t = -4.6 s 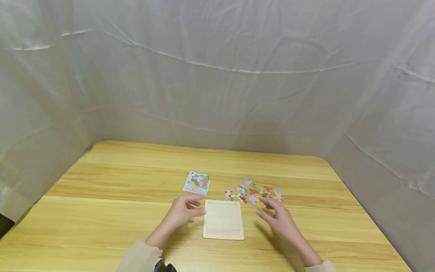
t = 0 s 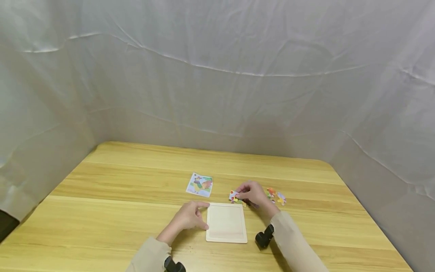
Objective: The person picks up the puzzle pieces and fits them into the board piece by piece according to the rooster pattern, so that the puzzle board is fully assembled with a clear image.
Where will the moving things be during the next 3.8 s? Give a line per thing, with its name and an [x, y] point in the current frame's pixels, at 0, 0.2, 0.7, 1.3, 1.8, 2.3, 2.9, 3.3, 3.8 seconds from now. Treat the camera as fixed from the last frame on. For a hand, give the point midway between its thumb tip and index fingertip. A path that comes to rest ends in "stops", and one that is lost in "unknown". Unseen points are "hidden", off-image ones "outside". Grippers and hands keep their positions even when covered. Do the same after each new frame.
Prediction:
puzzle piece with red and yellow rooster head: [234, 196] [234, 196] [232, 195] [227, 207] [220, 212] [219, 213] stops
right hand: [237, 194] [238, 193] [237, 192] [231, 203] [225, 208] [224, 209] [222, 214] [219, 212] [219, 212]

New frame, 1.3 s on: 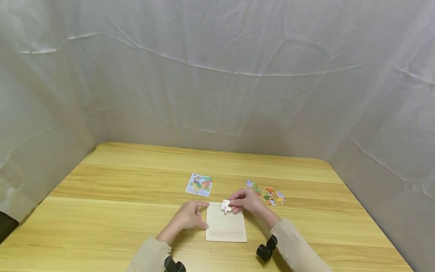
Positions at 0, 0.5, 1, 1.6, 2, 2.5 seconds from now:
puzzle piece with red and yellow rooster head: [226, 206] [220, 212] [218, 212] stops
right hand: [231, 202] [224, 207] [224, 209] [222, 213] [219, 211] [218, 211]

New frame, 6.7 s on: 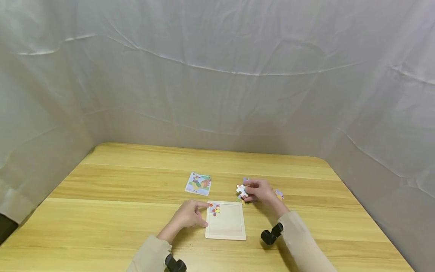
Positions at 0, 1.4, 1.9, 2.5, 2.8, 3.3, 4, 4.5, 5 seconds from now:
pale blue and green puzzle piece: [242, 191] [225, 206] [225, 207] stops
right hand: [245, 188] [230, 205] [228, 206] [227, 208] [227, 210] stops

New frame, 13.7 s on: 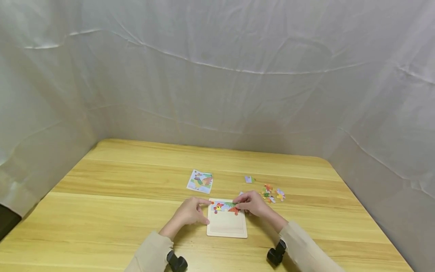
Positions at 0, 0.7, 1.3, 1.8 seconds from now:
right hand: [236, 204] [246, 199] [252, 199] [248, 198]

